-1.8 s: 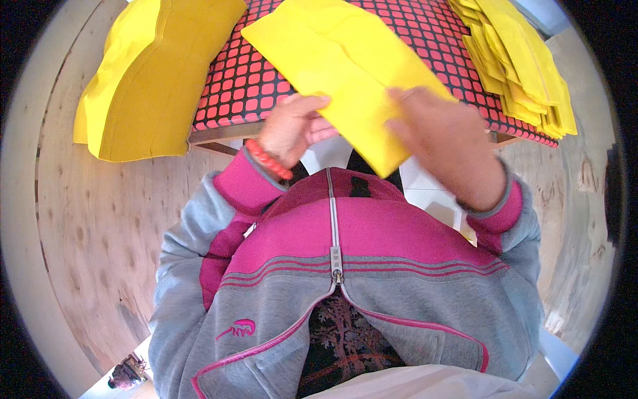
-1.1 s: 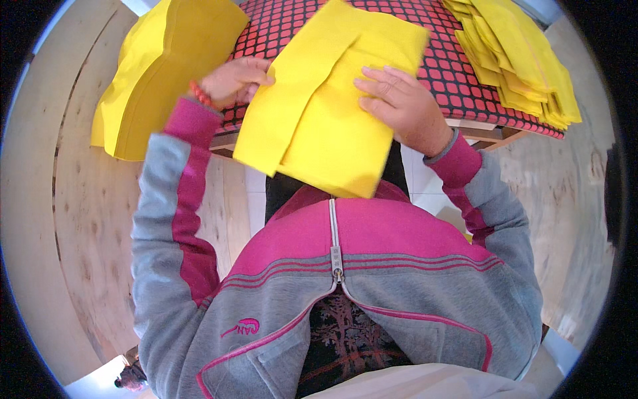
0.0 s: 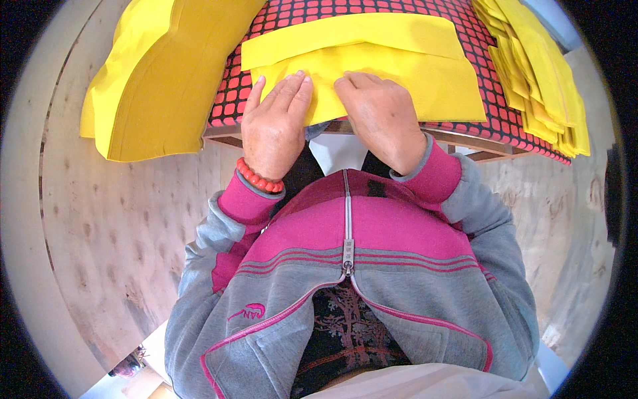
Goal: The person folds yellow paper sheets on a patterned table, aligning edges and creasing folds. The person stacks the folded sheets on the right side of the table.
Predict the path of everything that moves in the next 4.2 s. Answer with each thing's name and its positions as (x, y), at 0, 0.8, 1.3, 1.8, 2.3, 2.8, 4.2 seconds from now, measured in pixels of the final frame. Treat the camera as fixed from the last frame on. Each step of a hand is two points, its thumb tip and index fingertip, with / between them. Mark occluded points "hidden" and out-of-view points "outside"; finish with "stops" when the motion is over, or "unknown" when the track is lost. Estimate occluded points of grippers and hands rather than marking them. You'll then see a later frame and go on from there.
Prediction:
folded yellow paper sheets: (361, 66) (348, 74) (357, 67) (364, 60) (361, 52) (361, 46) (359, 51)
left hand: (298, 110)/(307, 84) (287, 122)/(298, 105) (278, 109)/(280, 93) (270, 89)/(278, 78) (261, 77)/(266, 67) (252, 64)/(254, 56) (251, 69)/(234, 46)
right hand: (345, 105)/(348, 97) (355, 65)/(343, 54) (401, 106)/(396, 61) (442, 124)/(431, 79) (460, 79)/(457, 68) (456, 51)/(450, 43) (446, 45)/(451, 27)

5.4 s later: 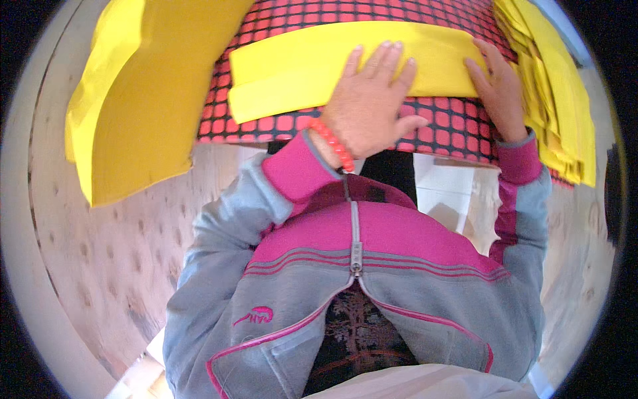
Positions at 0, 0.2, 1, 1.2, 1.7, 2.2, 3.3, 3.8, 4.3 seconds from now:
folded yellow paper sheets: (349, 62) (361, 63) (389, 63) (387, 61) (384, 62) (385, 63) (359, 65) (357, 65) (365, 63)
left hand: (420, 119)/(410, 62) (414, 122)/(412, 64) (403, 114)/(408, 64) (407, 119)/(407, 67) (409, 119)/(409, 66) unknown
right hand: (470, 61)/(476, 40) (469, 62)/(478, 43) (426, 111)/(441, 95) (449, 101)/(466, 100) (436, 113)/(451, 97) (445, 125)/(454, 110) (413, 82)/(421, 42) (410, 78)/(419, 40) (417, 71)/(423, 38)

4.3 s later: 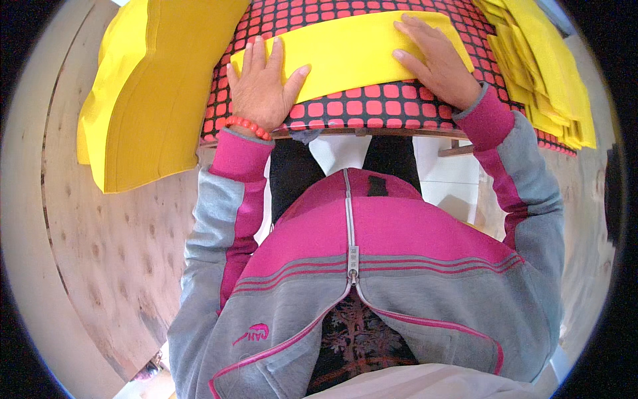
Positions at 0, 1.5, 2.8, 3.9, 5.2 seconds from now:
folded yellow paper sheets: (349, 54) (338, 52) (347, 49) (350, 114) (336, 19)
left hand: (303, 72)/(273, 39) (363, 63)/(338, 25) (271, 81)/(245, 51) (338, 115)/(353, 99) (320, 29)/(326, 16)
right hand: (399, 55)/(400, 24) (420, 30)/(415, 9) (419, 30)/(423, 12) (418, 96)/(391, 111) outside

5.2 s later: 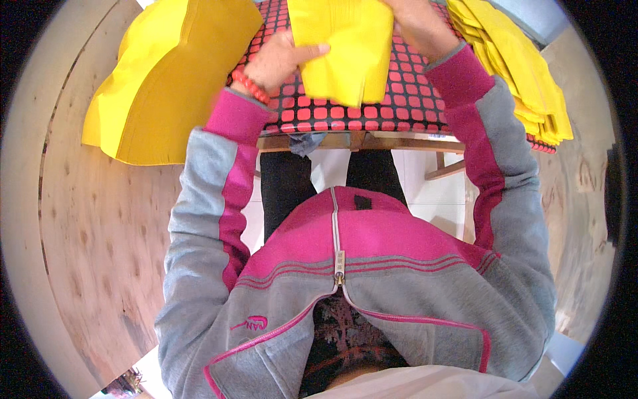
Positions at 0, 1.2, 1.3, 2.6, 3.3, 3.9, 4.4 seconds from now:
folded yellow paper sheets: (341, 40) (340, 63) (340, 64) (333, 69) (330, 77) (337, 75) (333, 71)
left hand: (327, 49)/(331, 39) (348, 113)/(345, 75) (348, 114)/(345, 75) (366, 113)/(376, 80) (354, 165)/(377, 119) (332, 104)/(334, 67) (290, 154)/(310, 153)
right hand: outside (314, 70)/(300, 55) (317, 68)/(302, 55) (331, 6)/outside (324, 17)/(322, 10) (326, 18)/(321, 9) (330, 9)/outside

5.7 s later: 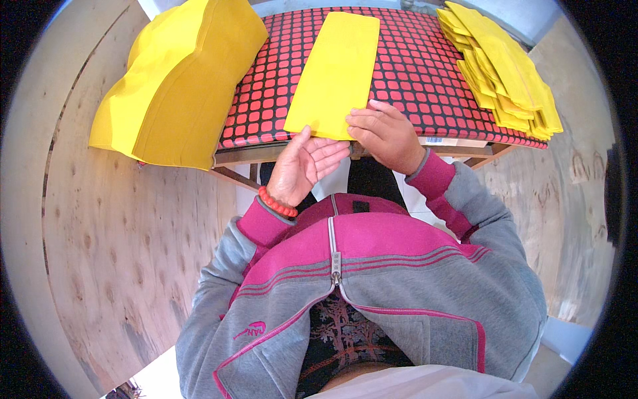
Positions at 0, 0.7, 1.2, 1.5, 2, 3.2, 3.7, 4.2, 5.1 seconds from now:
folded yellow paper sheets: (337, 75) (309, 111) (323, 126) (385, 109) (489, 21) (484, 35) stops
left hand: (301, 126)/(335, 136) (251, 163)/(261, 149) (228, 185)/(237, 159) (261, 148)/(272, 120) outside (438, 11)/(435, 18) (425, 6)/(423, 13) (364, 54)/(370, 59) (217, 203)/(222, 199)
right hand: (360, 142)/(353, 133) (371, 135)/(374, 109) (426, 62)/(398, 81) (487, 95)/(464, 87) (553, 55)/(544, 52) (532, 65)/(533, 71) (546, 51)/(549, 51) (421, 180)/(418, 188) (313, 138)/(310, 123)

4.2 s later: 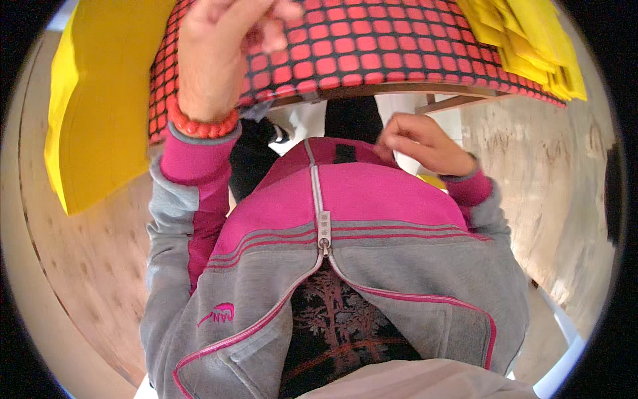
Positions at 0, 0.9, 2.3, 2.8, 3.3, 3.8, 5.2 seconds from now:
unfolded yellow paper sheets: (65, 85) (65, 85) (80, 107) stops
left hand: outside (175, 186)/(179, 180) (55, 190)/(59, 168) (55, 195)/(59, 171) (68, 200)/(67, 191) (67, 181)/(65, 182) (71, 192)/(68, 184)
right hand: (389, 140)/(387, 147) (265, 85)/(258, 69) (76, 178)/(61, 187) (80, 170)/(69, 177) (70, 174)/(67, 172) (69, 171)/(59, 170) (70, 178)/(63, 175)

